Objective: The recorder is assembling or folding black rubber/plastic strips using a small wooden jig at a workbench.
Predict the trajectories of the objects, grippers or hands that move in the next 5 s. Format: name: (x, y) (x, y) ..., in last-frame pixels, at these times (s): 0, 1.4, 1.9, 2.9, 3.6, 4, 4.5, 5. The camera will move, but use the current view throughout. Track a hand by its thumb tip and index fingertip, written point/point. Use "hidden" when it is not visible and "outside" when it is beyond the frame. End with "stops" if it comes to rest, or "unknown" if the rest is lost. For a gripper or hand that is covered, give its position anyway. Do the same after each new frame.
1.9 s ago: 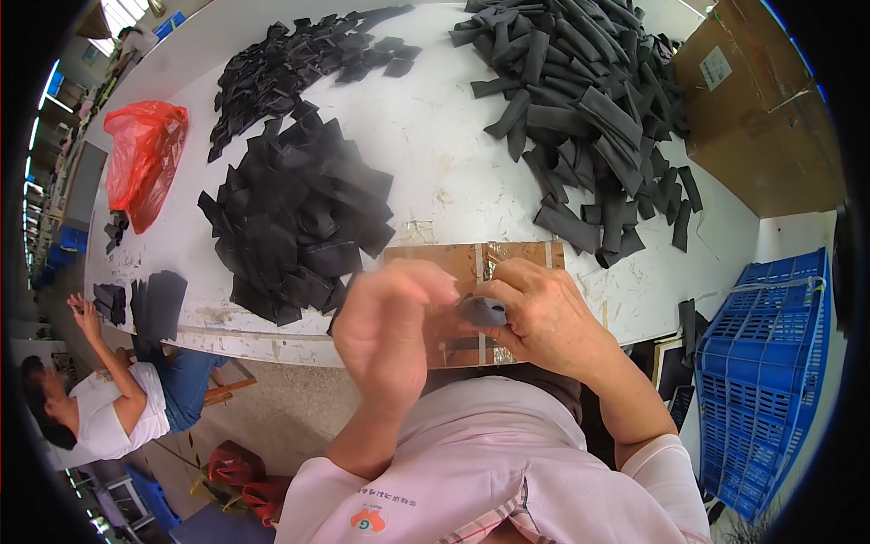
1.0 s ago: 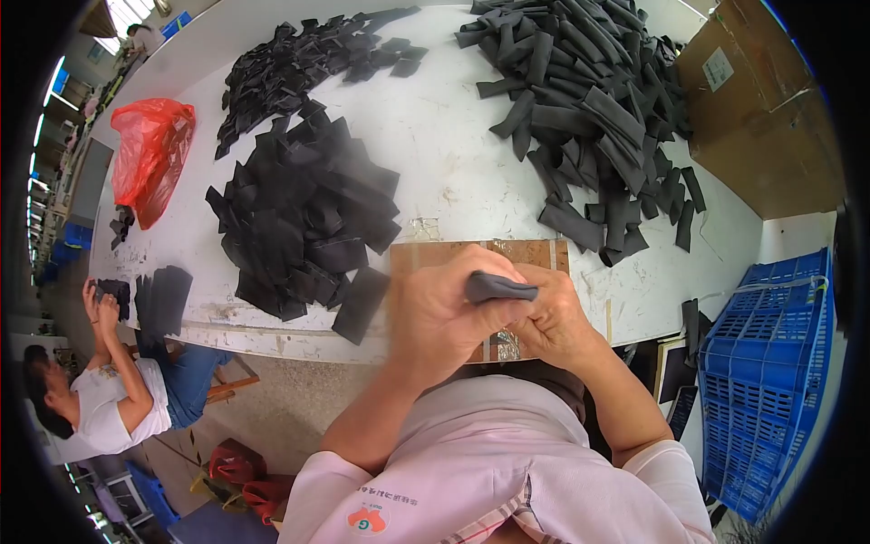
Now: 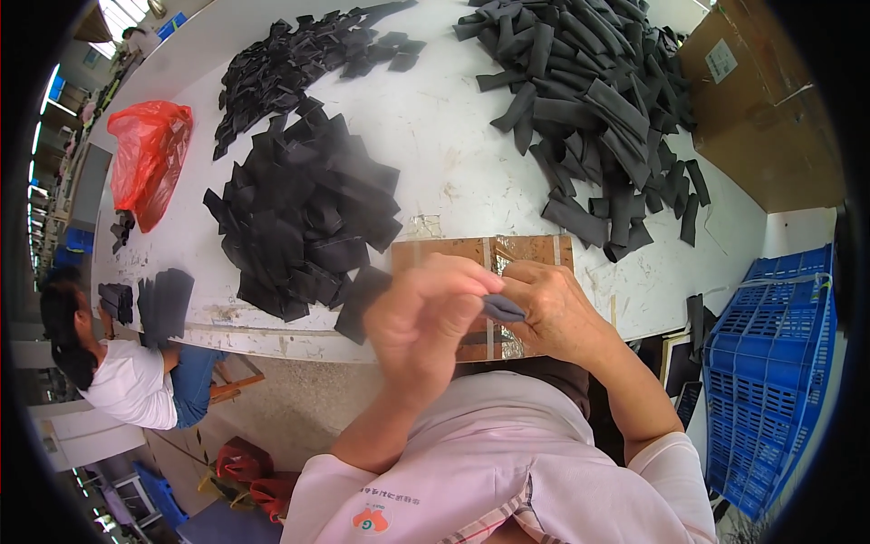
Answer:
black fabric sleeve: (359, 302) (364, 295) (367, 287) (521, 381) (529, 311) (496, 294) (503, 313) (492, 377)
pile of black fabric tubes: (593, 99) (575, 76) (595, 80) (616, 97) stops
left hand: (454, 299)/(460, 285) (367, 314)/(351, 300) (355, 303)/(352, 305) (491, 342)/(504, 333) (485, 350)/(486, 343) (484, 336)/(476, 315) (482, 344)/(478, 316) (488, 415)/(504, 348)
right hand: (500, 315)/(516, 306) (606, 156)/(596, 141) (671, 117)/(659, 109) (528, 371)/(531, 365) (502, 362)/(517, 334) (509, 329)/(512, 325) (510, 332)/(509, 338) (513, 367)/(508, 372)

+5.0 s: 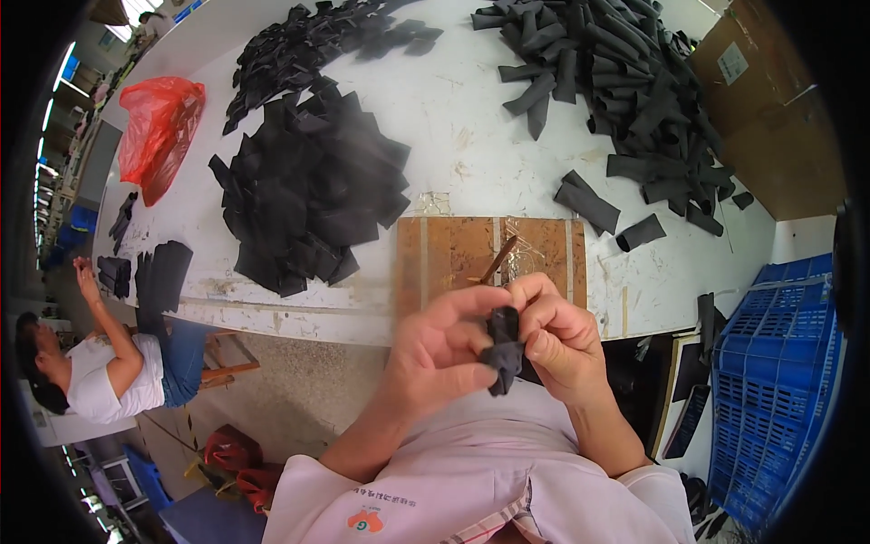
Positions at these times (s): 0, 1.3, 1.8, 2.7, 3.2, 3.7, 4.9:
black fabric sleeve: (502, 350) (482, 258) (474, 270) (479, 263) (503, 269) (467, 275) (579, 133)
left hand: (496, 395)/(515, 321) (458, 250)/(476, 223) (446, 252)/(472, 215) (481, 262)/(481, 254) (527, 268)/(522, 260) (425, 249)/(452, 244) (425, 236)/(436, 220)
right hand: (524, 343)/(518, 350) (505, 229)/(505, 260) (496, 235)/(499, 257) (493, 281)/(511, 271) (506, 281)/(503, 273) (488, 286)/(515, 280) (586, 264)/(557, 282)

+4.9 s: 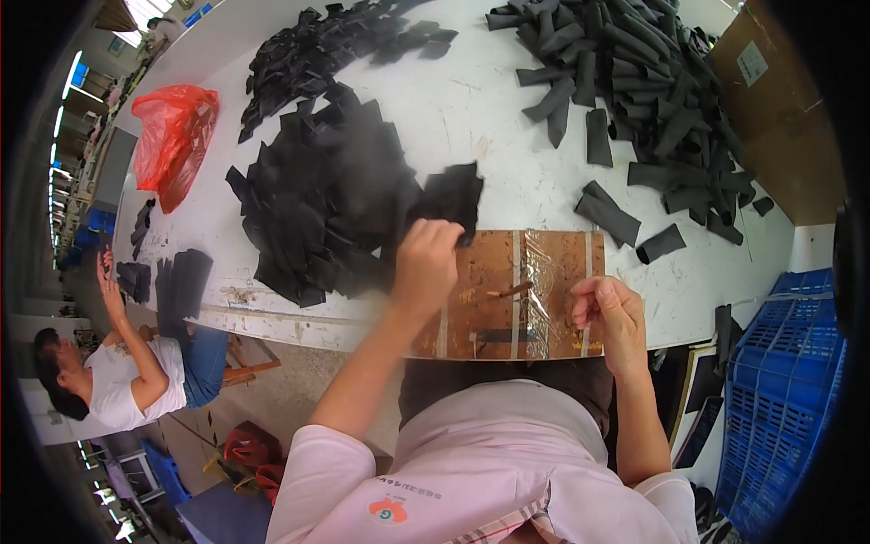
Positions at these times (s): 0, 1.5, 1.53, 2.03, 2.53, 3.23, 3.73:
stack of flat black fabric pieces: (450, 201) (461, 254) stops
black fabric sleeve: hidden (412, 266) (423, 278) (521, 348) (530, 341) (504, 326) (493, 324)
left hand: (444, 247)/(455, 231) (415, 297)/(423, 284) (423, 306)/(432, 294) (460, 394)/(467, 356) (483, 375)/(484, 356) (487, 353)/(486, 345) (477, 335)/(475, 314)
right hand: (604, 279)/(575, 295) (484, 336)/(478, 335) (489, 332)/(476, 335) (518, 344)/(510, 332) (527, 334)/(519, 330) (499, 353)/(501, 345) (510, 345)/(507, 350)

